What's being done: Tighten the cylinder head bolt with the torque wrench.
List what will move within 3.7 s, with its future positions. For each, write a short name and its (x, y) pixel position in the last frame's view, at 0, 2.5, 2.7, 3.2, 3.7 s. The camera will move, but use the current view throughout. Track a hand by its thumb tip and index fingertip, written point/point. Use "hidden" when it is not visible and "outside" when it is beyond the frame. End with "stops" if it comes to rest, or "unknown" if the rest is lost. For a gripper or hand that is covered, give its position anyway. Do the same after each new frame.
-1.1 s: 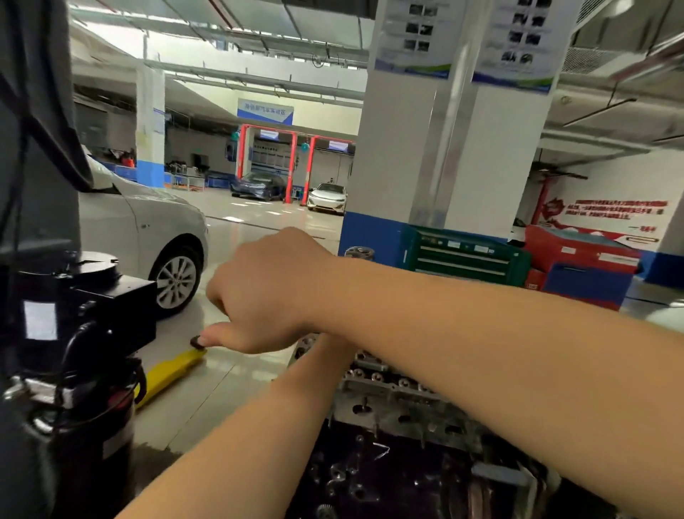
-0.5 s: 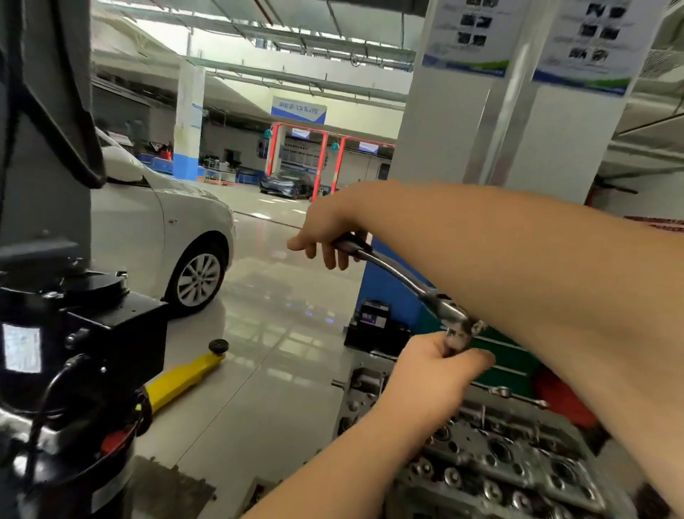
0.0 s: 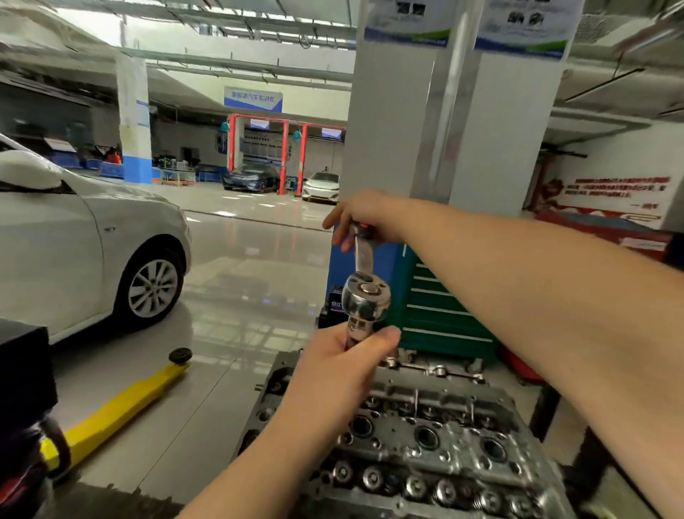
chrome ratchet wrench with dark grip: (364, 260) hidden hidden (353, 252) hidden
steel socket extension bar with bit: (356, 336) hidden hidden hidden (340, 399)
right hand: (350, 232)/(328, 231) (30, 311)/(34, 309) (139, 247)/(163, 256) (303, 226)/(306, 243) (400, 242)/(394, 245)

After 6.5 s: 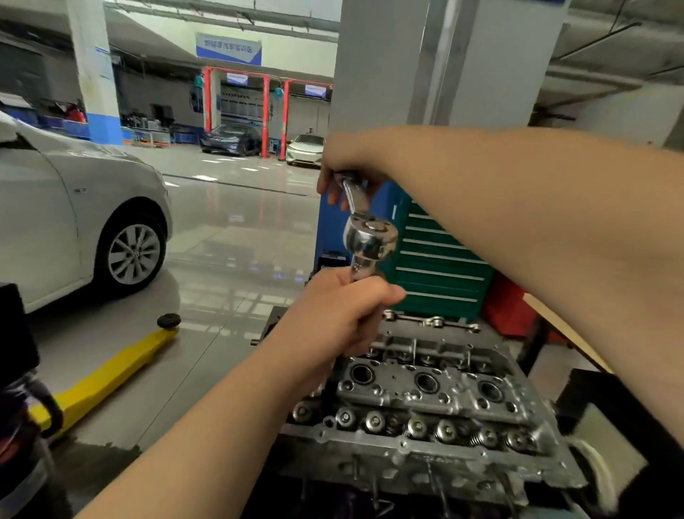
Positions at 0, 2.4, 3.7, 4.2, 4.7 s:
chrome ratchet wrench with dark grip: (358, 201) (343, 198) hidden hidden (367, 213)
steel socket extension bar with bit: (361, 274) (356, 301) hidden hidden (354, 314)
left hand: (399, 290)/(368, 309) (349, 269)/(357, 316) unknown
right hand: (333, 186)/(332, 195) (262, 181)/(246, 171) unknown

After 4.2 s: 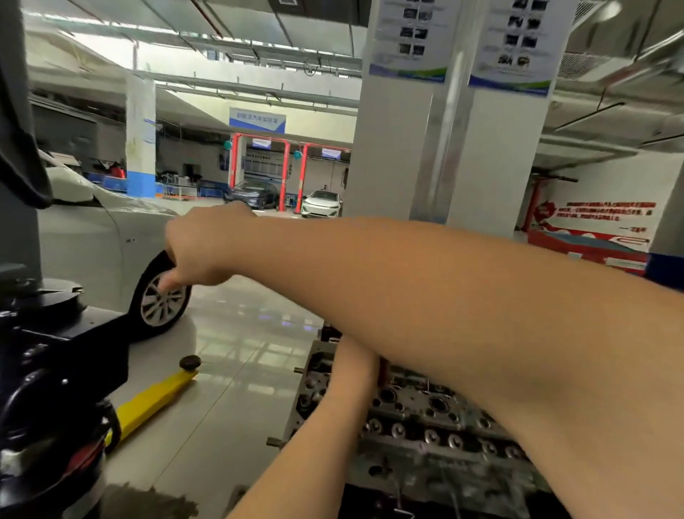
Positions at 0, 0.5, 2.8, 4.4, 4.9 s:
chrome ratchet wrench with dark grip: hidden (388, 269) (360, 263) (377, 495) (390, 316)
right hand: (157, 281)/(194, 261) (371, 246)/(379, 250) (297, 234)/(305, 241) outside/(416, 449) (177, 277)/(208, 261)

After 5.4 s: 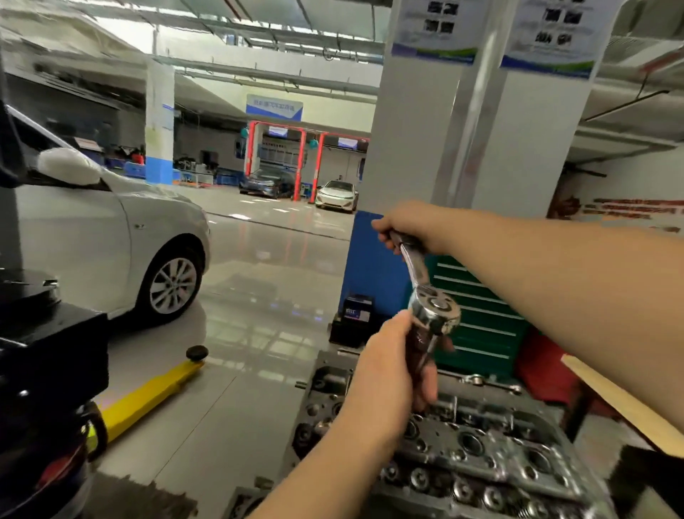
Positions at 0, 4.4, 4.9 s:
chrome ratchet wrench with dark grip: (417, 270) (379, 282) hidden
steel socket extension bar with bit: (418, 358) (394, 384) hidden
left hand: (412, 312)/(445, 342) (395, 323)/(406, 376) unknown
right hand: (374, 227)/(382, 239) (332, 274)/(351, 285) unknown

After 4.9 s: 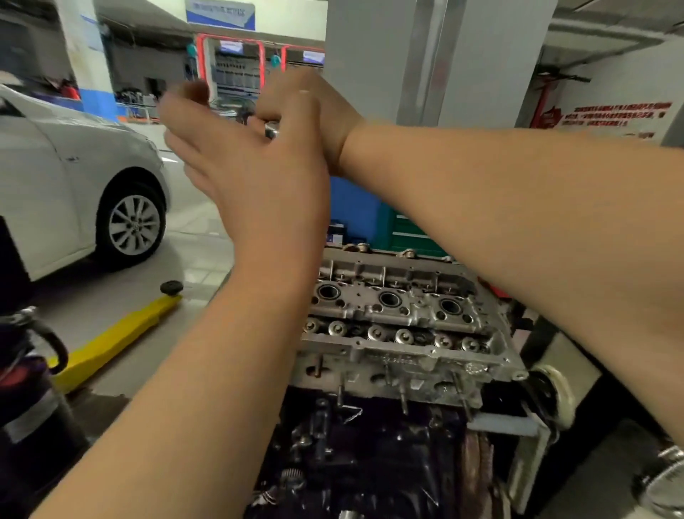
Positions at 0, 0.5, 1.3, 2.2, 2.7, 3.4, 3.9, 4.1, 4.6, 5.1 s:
chrome ratchet wrench with dark grip: hidden hidden hidden (314, 147) (307, 152) (342, 126) (397, 58) (503, 181) (590, 312) outside
steel socket extension bar with bit: hidden hidden (296, 254) (296, 216) (296, 221) (303, 221) (296, 219) (294, 218) (297, 228) (293, 228)

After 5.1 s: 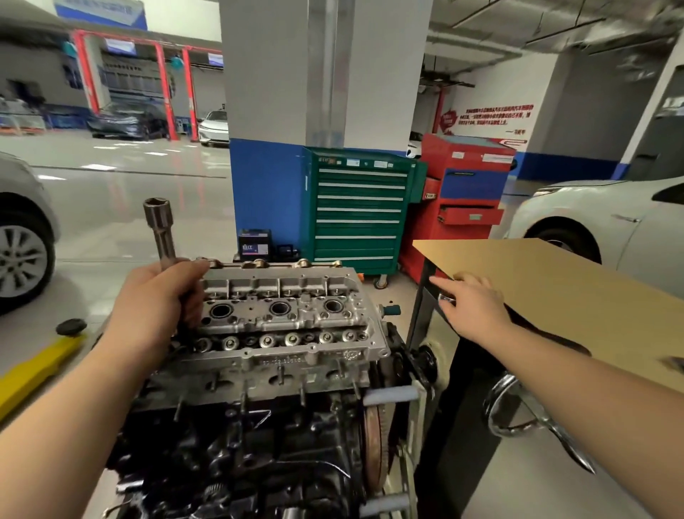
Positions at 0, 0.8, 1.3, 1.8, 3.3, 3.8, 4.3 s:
steel socket extension bar with bit: (168, 260) (91, 234) (90, 228) (79, 229) (79, 239) (81, 240) (65, 244)
left hand: (206, 261)/(186, 293) (120, 240)/(110, 262) (83, 257)/(74, 231) (75, 254)/(76, 227) (89, 253)/(73, 218) (91, 252)/(88, 231) (92, 248)/(67, 227)
right hand: (443, 298)/(431, 277) (94, 324)/(98, 323) (82, 325)/(80, 323) (105, 307)/(92, 297) (83, 322)/(82, 309) (81, 315)/(89, 297) (76, 319)/(87, 287)

